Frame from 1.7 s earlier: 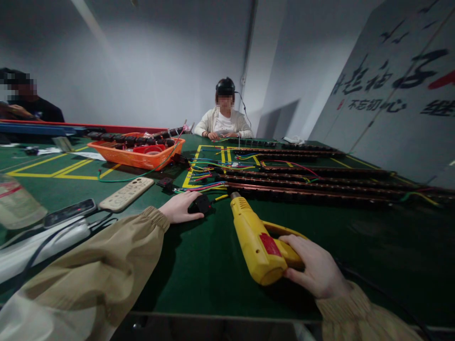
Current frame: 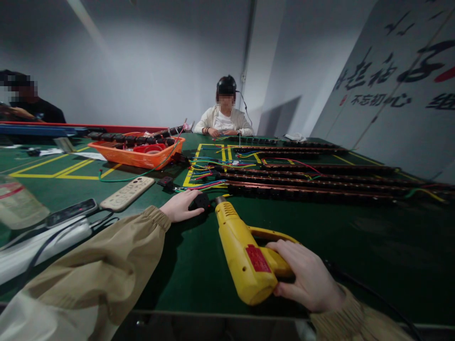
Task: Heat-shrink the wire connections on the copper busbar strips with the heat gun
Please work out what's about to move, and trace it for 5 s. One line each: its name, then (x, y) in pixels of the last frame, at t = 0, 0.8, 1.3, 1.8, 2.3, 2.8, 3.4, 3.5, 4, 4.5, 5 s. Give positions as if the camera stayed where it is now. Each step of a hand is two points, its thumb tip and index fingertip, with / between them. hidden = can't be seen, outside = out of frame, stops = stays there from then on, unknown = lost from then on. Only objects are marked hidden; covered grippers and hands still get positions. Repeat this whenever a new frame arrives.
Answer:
yellow heat gun: (247, 256) (251, 245) (241, 262) (249, 256) (261, 242) (253, 246) (238, 265) (239, 264) (254, 245) (254, 241) (239, 264)
left hand: (204, 209)/(203, 196) (204, 209)/(203, 197) (203, 209)/(203, 197) (203, 210)/(205, 189) (203, 210)/(204, 186) (204, 209)/(204, 196) stops
right hand: (271, 287)/(266, 249) (272, 274)/(271, 244) (266, 303)/(261, 259) (272, 289)/(267, 250) (283, 266)/(279, 240) (276, 276)/(274, 244) (265, 305)/(261, 258) (266, 303)/(262, 257) (272, 272)/(273, 243) (272, 268)/(273, 241) (265, 306)/(260, 258)

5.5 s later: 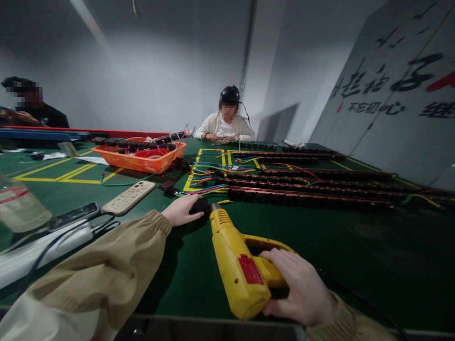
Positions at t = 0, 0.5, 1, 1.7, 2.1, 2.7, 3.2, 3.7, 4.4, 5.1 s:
yellow heat gun: (240, 265) (257, 245) (256, 246) (236, 271) (240, 267) (256, 248) (252, 250) (232, 273) (246, 256) (257, 241)
small black connector block: (201, 206) (200, 206) (200, 206) (200, 205) (199, 205) (198, 206) (198, 203) (198, 205) (199, 206) (179, 199)
left hand: (204, 213)/(204, 201) (204, 214)/(203, 200) (204, 213)/(203, 201) (203, 213)/(203, 200) (203, 213)/(203, 200) (203, 213)/(209, 194) (202, 208)/(207, 196) (201, 207)/(211, 199) (201, 208)/(210, 199) (186, 203)/(188, 197)
right hand: (262, 313)/(260, 258) (271, 275)/(274, 243) (270, 277)/(274, 244) (257, 326)/(257, 263) (261, 316)/(260, 259) (270, 282)/(273, 246) (266, 287)/(270, 248) (253, 330)/(252, 266) (261, 297)/(264, 253) (268, 272)/(274, 241)

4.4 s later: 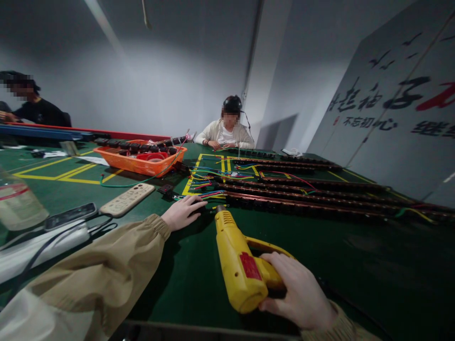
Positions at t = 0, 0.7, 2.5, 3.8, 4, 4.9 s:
yellow heat gun: (242, 263) (253, 248) (252, 248) (254, 247) (255, 249) (323, 259)
smartphone in beige case: (128, 199) (128, 199) (134, 192) (211, 214) (217, 219) (259, 255)
small black connector block: (198, 210) (179, 202) (171, 187) stops
left hand: (200, 213)/(208, 204) (185, 207)/(186, 201) (145, 197)/(131, 180) (196, 204)/(223, 202) (196, 208)/(229, 208) (228, 224)/(280, 249)
right hand: (256, 306)/(260, 261) (264, 280)/(271, 249) (265, 280)/(269, 248) (271, 273)/(270, 244) (272, 273)/(269, 247) (283, 265)/(271, 245)

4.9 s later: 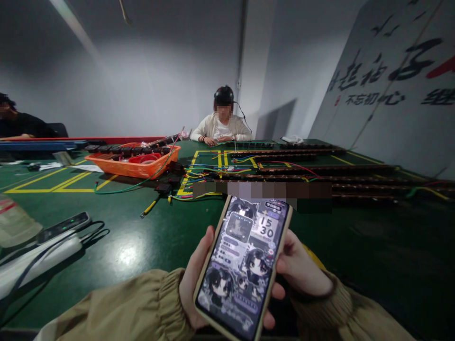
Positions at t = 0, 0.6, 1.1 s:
left hand: (214, 224)/(272, 248) (210, 228)/(271, 249) (202, 241)/(264, 248)

